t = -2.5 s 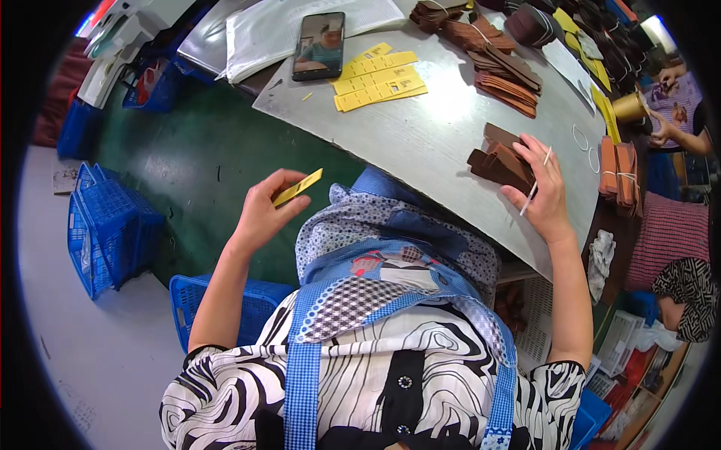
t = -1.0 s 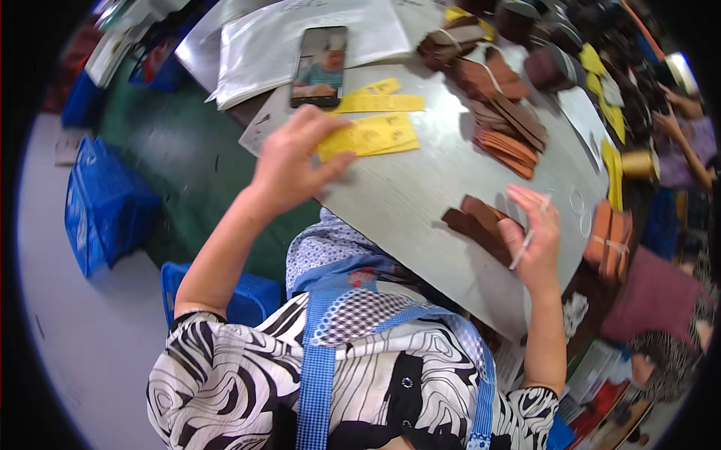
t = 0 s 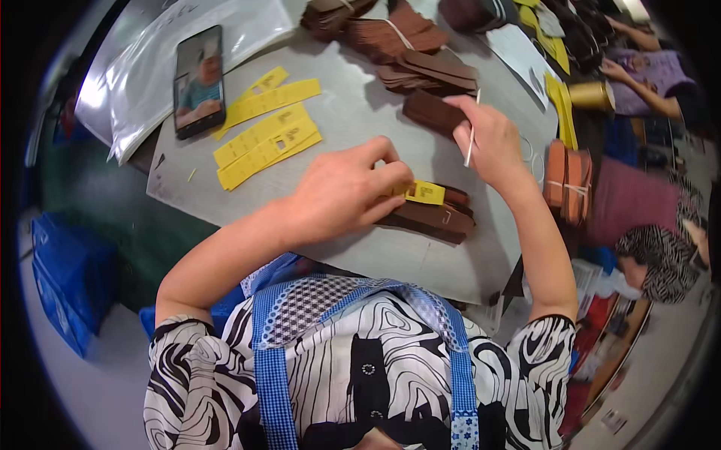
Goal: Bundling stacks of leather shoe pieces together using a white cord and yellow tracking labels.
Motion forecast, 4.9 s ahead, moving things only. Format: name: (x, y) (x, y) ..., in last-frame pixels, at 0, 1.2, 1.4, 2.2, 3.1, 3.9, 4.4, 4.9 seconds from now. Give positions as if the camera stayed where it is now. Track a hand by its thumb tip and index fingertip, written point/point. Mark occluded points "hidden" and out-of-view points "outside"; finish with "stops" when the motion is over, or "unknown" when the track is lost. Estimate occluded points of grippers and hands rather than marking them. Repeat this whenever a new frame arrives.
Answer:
yellow card template: (415, 192) (451, 156) (451, 155) (447, 154) (318, 127) (256, 151) (244, 143) (242, 125)
white marking pen: (472, 129) (527, 185) (522, 187) (493, 156) (510, 171) (499, 179) stops
small stack of brown leather strips: (434, 112) (463, 118) stops
left hand: (398, 204)/(408, 188) (427, 156)/(446, 149) (426, 156)/(443, 148) (429, 160)/(436, 152) (301, 151)/(298, 127) (251, 174)/(239, 156) (238, 172)/(227, 149) (236, 149)/(232, 127)
right hand: (467, 124)/(455, 100) (555, 171)/(514, 140) (547, 168)/(508, 143) (465, 146)/(464, 152) (499, 150)/(484, 146) (468, 171)/(468, 157) (475, 172)/(475, 160) (473, 174)/(475, 160)

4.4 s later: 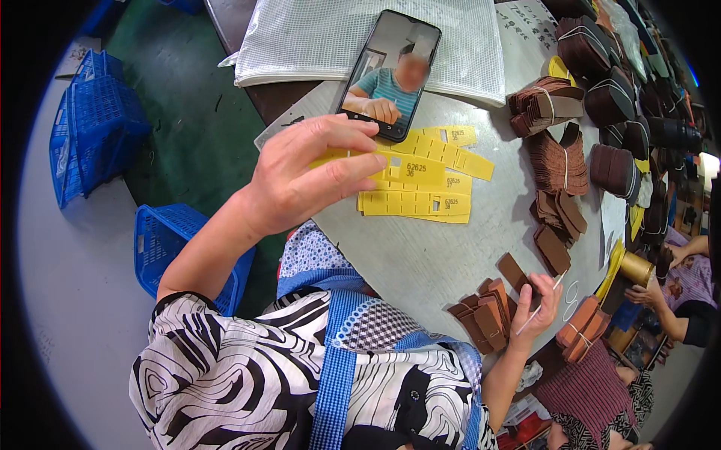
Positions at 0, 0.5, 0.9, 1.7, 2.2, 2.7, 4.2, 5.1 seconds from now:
yellow card template: (392, 169) (397, 147) (398, 143) (393, 159) (394, 138) (404, 136) (526, 270) (520, 270)
white marking pen: (541, 304) (540, 304) (540, 304) (541, 305) (546, 299) (552, 292) (554, 316) (553, 309)
left hand: (365, 187)/(376, 166) (374, 163)/(389, 143) (375, 158)/(392, 138) (367, 175)/(385, 148) (372, 157)/(388, 130) (368, 146)/(385, 119) (501, 264)/(525, 267) (504, 262)/(517, 262)

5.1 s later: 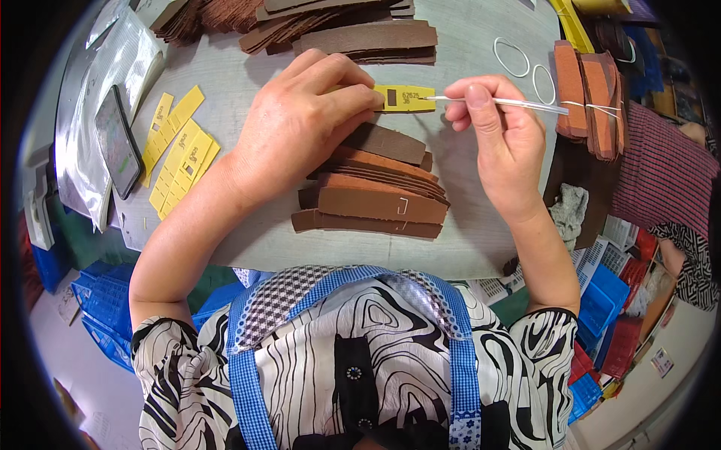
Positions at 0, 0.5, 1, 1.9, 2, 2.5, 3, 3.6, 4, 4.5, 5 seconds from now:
yellow card template: (394, 99) (392, 99) (400, 156) (404, 112) (403, 114) (399, 113) (397, 187) (393, 104) (386, 104) (393, 120) (380, 102)
white marking pen: (493, 102) (466, 97) (420, 49) (521, 127) (519, 125) (473, 122) (439, 109) (512, 118) (463, 111) (470, 97) (513, 110)
brown leather strip: (392, 98) (397, 99) (421, 148) (369, 205) stops
brown leather strip: hidden hidden (353, 36) (401, 110) (400, 112) (403, 112) (411, 177) (374, 181) stops
brown leather strip: hidden hidden hidden hidden hidden hidden (358, 68) (388, 103) (391, 104) (413, 113) (377, 164)
left hand: (360, 113)/(373, 97) (367, 114)/(376, 103) (363, 164)/(375, 153) (362, 126)/(385, 110) (365, 127)/(384, 112) (372, 128)/(386, 114) (358, 192)/(376, 181) (350, 118)/(373, 102) (358, 121)/(374, 106) (358, 131)/(369, 120) (341, 122)/(365, 107)
right hand: (466, 86)/(450, 98) (420, 88)/(423, 98) (396, 51)/(393, 35) (490, 105)/(472, 96) (483, 106)/(464, 108) (421, 112)/(427, 114) (420, 96)/(404, 75) (482, 95)/(457, 96) (409, 99)/(412, 104) (414, 80)/(401, 71) (482, 90)/(455, 76)

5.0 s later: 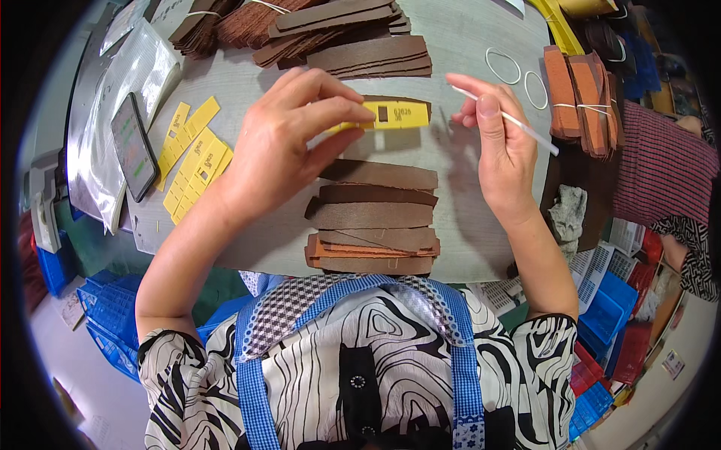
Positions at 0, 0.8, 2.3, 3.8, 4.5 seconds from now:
yellow card template: (381, 115) (391, 106) (392, 206) (392, 114) (392, 120)
white marking pen: (504, 116) (455, 105) (421, 89) (459, 93) (501, 119)
brown leather strip: (389, 99) (394, 105) (409, 195) (386, 198) (386, 198)
brown leather strip: hidden hidden (365, 58) (393, 114) (383, 190)
left hand: (346, 135)/(367, 119) (366, 123)/(376, 109) (362, 215)/(374, 201) (364, 133)/(374, 120) (358, 134)/(373, 121)
right hand: (473, 99)/(449, 88) (409, 99)/(413, 104) (401, 80)/(402, 73) (405, 101)/(400, 102) (480, 98)/(449, 88)

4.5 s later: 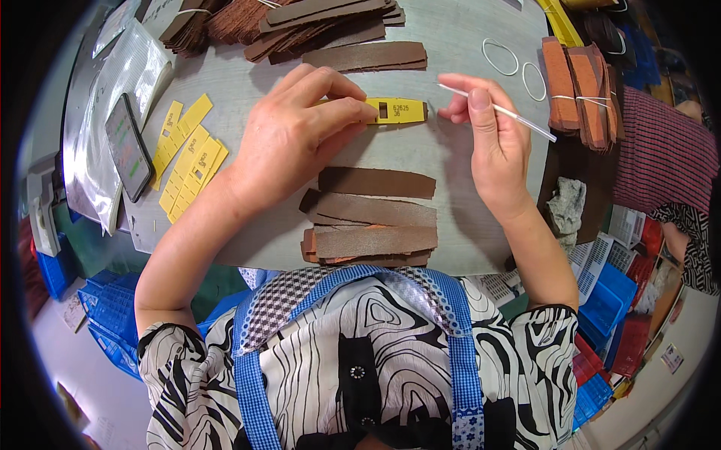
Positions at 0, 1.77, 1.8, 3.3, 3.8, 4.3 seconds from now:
yellow card template: (385, 111) (399, 180) (399, 179) (384, 105) stops
white marking pen: (496, 109) (395, 65) (396, 64) (450, 102) (448, 85) (447, 99)
brown leather strip: (383, 110) (412, 170) (413, 170) (385, 171) stops
brown leather strip: hidden (343, 50) (343, 49) (392, 105) stops
left hand: (351, 126)/(366, 113) (367, 188)/(378, 179) (368, 188)/(378, 179) (356, 127)/(375, 110) (360, 126)/(375, 111) (354, 128)/(369, 115)
right hand: (475, 89)/(443, 79) (379, 64)/(384, 58) (380, 62)/(386, 58) (397, 96)/(404, 99) (394, 87)/(396, 93) (399, 94)/(404, 100)

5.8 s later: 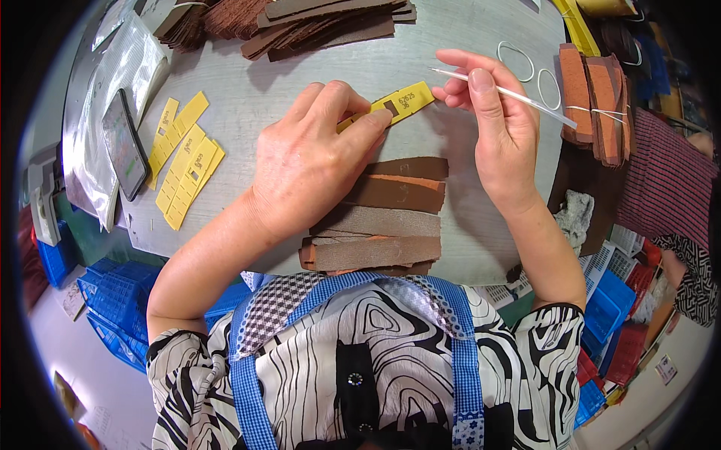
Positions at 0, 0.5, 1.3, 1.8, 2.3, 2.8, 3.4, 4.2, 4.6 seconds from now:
yellow card template: (390, 108) (387, 110) (417, 168) (423, 163) (418, 174) (382, 114) (395, 108) (404, 145) (374, 64)
white marking pen: (504, 93) (457, 93) (355, 23) (453, 65) (425, 84) (531, 134) (498, 115) (508, 77) (495, 61)
brown leather strip: (391, 108) (392, 110) (427, 163) (432, 158) (424, 171) (396, 165) stops
brown leather strip: hidden hidden hidden (363, 59) (346, 66) (397, 96) (391, 107) (412, 135) (375, 136)
brown leather strip: hidden hidden hidden (323, 50) (351, 60) stops
left hand: (368, 136)/(384, 115) (365, 140)/(384, 119) (379, 176)/(394, 171) (388, 173)/(399, 165) (389, 186)/(396, 173) (344, 136)/(367, 118) (358, 121)/(377, 108) (363, 147)/(379, 136) (341, 80)/(358, 65)
right hand: (478, 69)/(436, 63) (400, 95)/(414, 100) (338, 25)/(329, 7) (404, 86)/(411, 50) (400, 85)/(397, 66) (516, 76)/(473, 69) (457, 96)/(445, 98) (476, 61)/(449, 73) (469, 42)/(442, 50)

